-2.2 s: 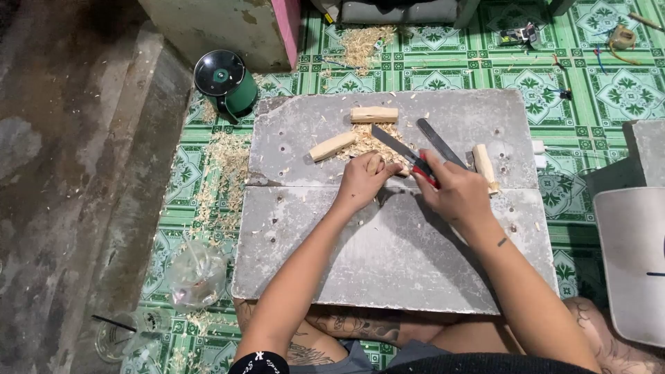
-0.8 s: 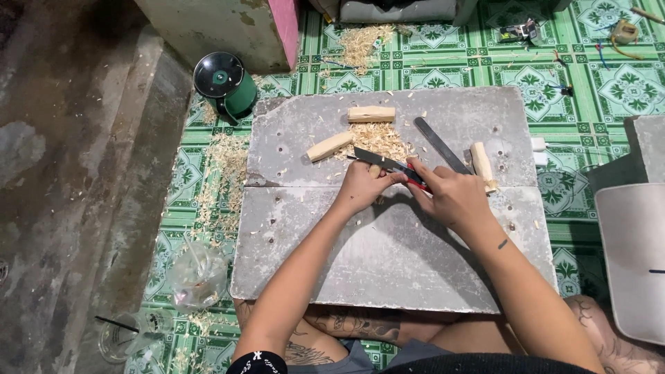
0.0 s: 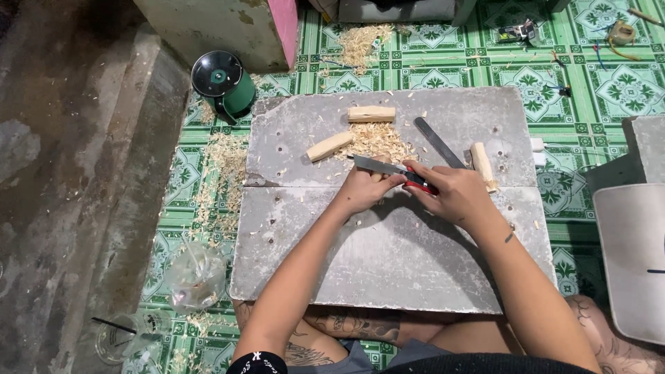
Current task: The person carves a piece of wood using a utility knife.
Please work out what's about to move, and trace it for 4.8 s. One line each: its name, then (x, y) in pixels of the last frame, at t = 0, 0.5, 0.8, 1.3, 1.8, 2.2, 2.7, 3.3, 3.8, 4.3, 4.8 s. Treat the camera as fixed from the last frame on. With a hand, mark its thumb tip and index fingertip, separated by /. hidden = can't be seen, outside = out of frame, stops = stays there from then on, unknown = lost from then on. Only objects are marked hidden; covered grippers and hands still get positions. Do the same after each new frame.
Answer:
red and black utility knife: (405, 176) (409, 167) (406, 173) (405, 176) (418, 156) (448, 146) (475, 244) (432, 254) (415, 249) (428, 252) (420, 248)
small tapered wood piece: (376, 176) (374, 168) (375, 173) (378, 177) (375, 166) (380, 176) (354, 247) (338, 268) (366, 235) (387, 239) (390, 240)
left hand: (409, 177)/(385, 181) (397, 167)/(387, 166) (405, 174)/(388, 171) (408, 178)/(382, 184) (403, 174)/(380, 177) (394, 171)/(395, 173) (359, 255)/(352, 247) (347, 271)/(339, 265) (376, 240)/(373, 229) (400, 241)/(405, 237) (415, 254)/(410, 236)
right hand: (410, 188)/(406, 167) (415, 181)/(412, 159) (411, 188)/(408, 166) (410, 189)/(407, 168) (421, 173)/(423, 149) (446, 162)/(454, 139) (473, 263)/(482, 236) (437, 266)/(438, 248) (424, 262)/(424, 243) (438, 266)/(437, 245) (428, 262)/(425, 240)

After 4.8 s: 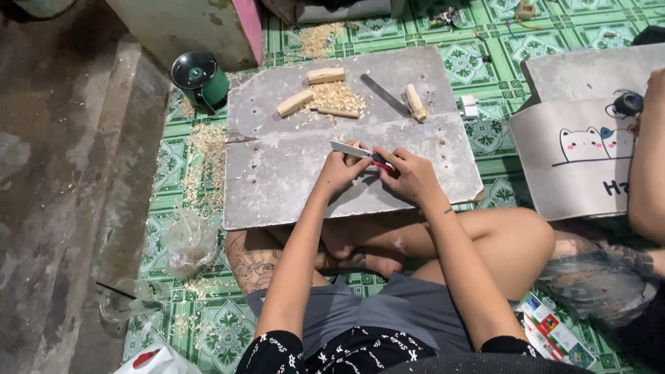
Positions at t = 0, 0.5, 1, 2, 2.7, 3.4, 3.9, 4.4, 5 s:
left hand: (371, 163)/(366, 153) (372, 151)/(354, 161) (364, 152)/(353, 160) (355, 148)/(349, 156) (326, 135)/(335, 138) (335, 137)/(345, 141) (343, 139)/(348, 145) (356, 150)/(356, 156) (369, 161)/(358, 164)
right hand: (382, 169)/(375, 149) (384, 163)/(382, 143) (372, 199)/(379, 195) (329, 259)/(345, 260) (357, 203)/(355, 200) (346, 174)/(352, 172) (381, 166)/(388, 146) (382, 157)/(385, 140) (378, 170)/(374, 155)

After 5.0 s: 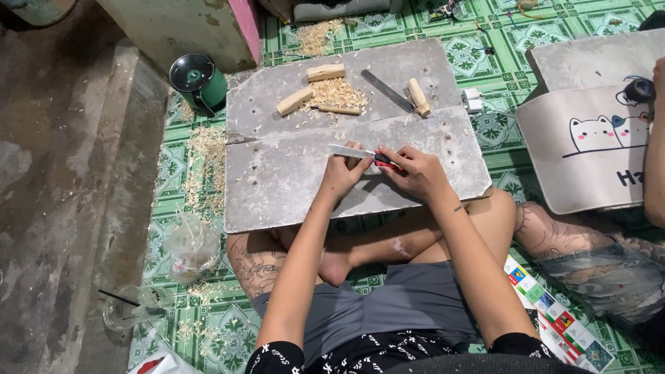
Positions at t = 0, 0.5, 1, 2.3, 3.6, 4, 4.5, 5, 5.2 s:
red and black utility knife: (375, 157) (376, 156) (377, 152) (368, 137) (359, 84) (354, 93) (354, 103) stops
small tapered wood piece: (351, 160) (353, 160) (351, 156) (346, 144) (340, 99) (339, 106) stops
left hand: (374, 157)/(363, 161) (376, 157)/(355, 165) (372, 154)/(353, 166) (368, 143)/(352, 151) (347, 101)/(348, 100) (345, 98)/(352, 107) (360, 97)/(346, 107) (362, 99)/(348, 109) (361, 100)/(345, 113)
right hand: (384, 166)/(380, 151) (385, 165)/(380, 150) (386, 161)/(382, 147) (377, 145)/(371, 128) (364, 97)/(359, 77) (363, 105)/(356, 84) (364, 111)/(354, 94) stops

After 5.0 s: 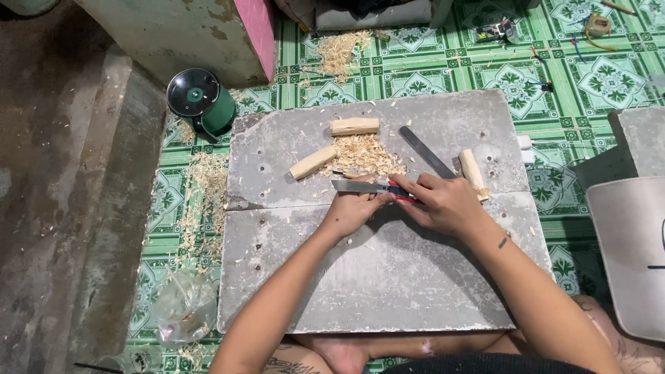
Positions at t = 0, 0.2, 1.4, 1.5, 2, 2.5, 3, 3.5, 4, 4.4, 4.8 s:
red and black utility knife: (389, 189) (387, 187) (387, 191) (388, 190) (394, 178) (388, 188) (389, 187) (397, 176) (391, 186) stops
small tapered wood piece: (366, 195) (369, 192) (363, 197) (364, 196) (362, 183) (366, 194) (365, 192) (363, 182) (363, 191) stops
left hand: (400, 192)/(379, 199) (397, 190)/(375, 200) (400, 195)/(380, 200) (396, 191)/(375, 199) (392, 186)/(368, 197) (390, 193)/(374, 195) (391, 193)/(371, 198) (378, 180)/(375, 186) (384, 188)/(381, 184) (395, 199)/(376, 202) (396, 191)/(372, 199)
right hand: (400, 201)/(392, 179) (400, 198)/(392, 178) (397, 203)/(392, 183) (400, 203)/(394, 182) (404, 194)/(401, 170) (396, 202)/(391, 182) (398, 203)/(395, 182) (402, 192)/(399, 168) (400, 199)/(394, 176) stops

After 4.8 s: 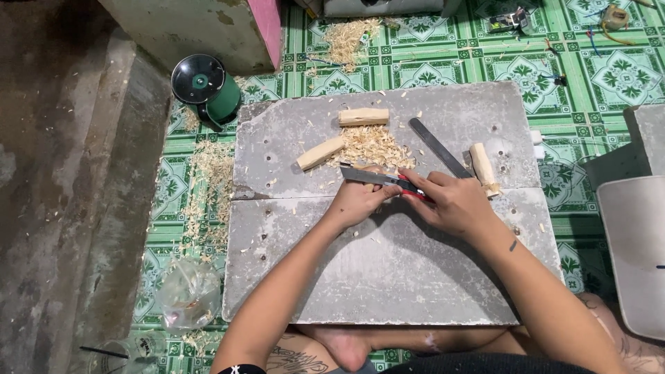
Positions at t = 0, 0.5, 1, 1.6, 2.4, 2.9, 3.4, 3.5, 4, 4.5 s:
left hand: (405, 185)/(379, 192) (403, 184)/(377, 189) (410, 189)/(386, 194) (401, 189)/(376, 192) (400, 189)/(381, 195) (391, 181)/(376, 184) (401, 191)/(380, 195) (402, 189)/(379, 194) (399, 189)/(374, 197) (404, 191)/(381, 192)

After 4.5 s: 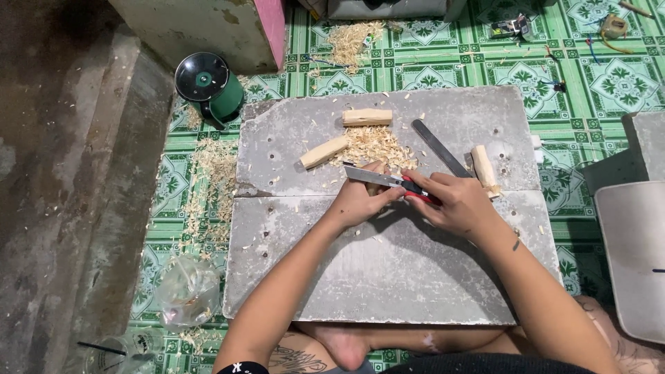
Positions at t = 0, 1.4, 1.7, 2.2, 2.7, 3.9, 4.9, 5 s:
left hand: (407, 190)/(384, 191) (406, 191)/(377, 195) (401, 181)/(375, 196) (400, 191)/(368, 194) (404, 191)/(376, 195) stops

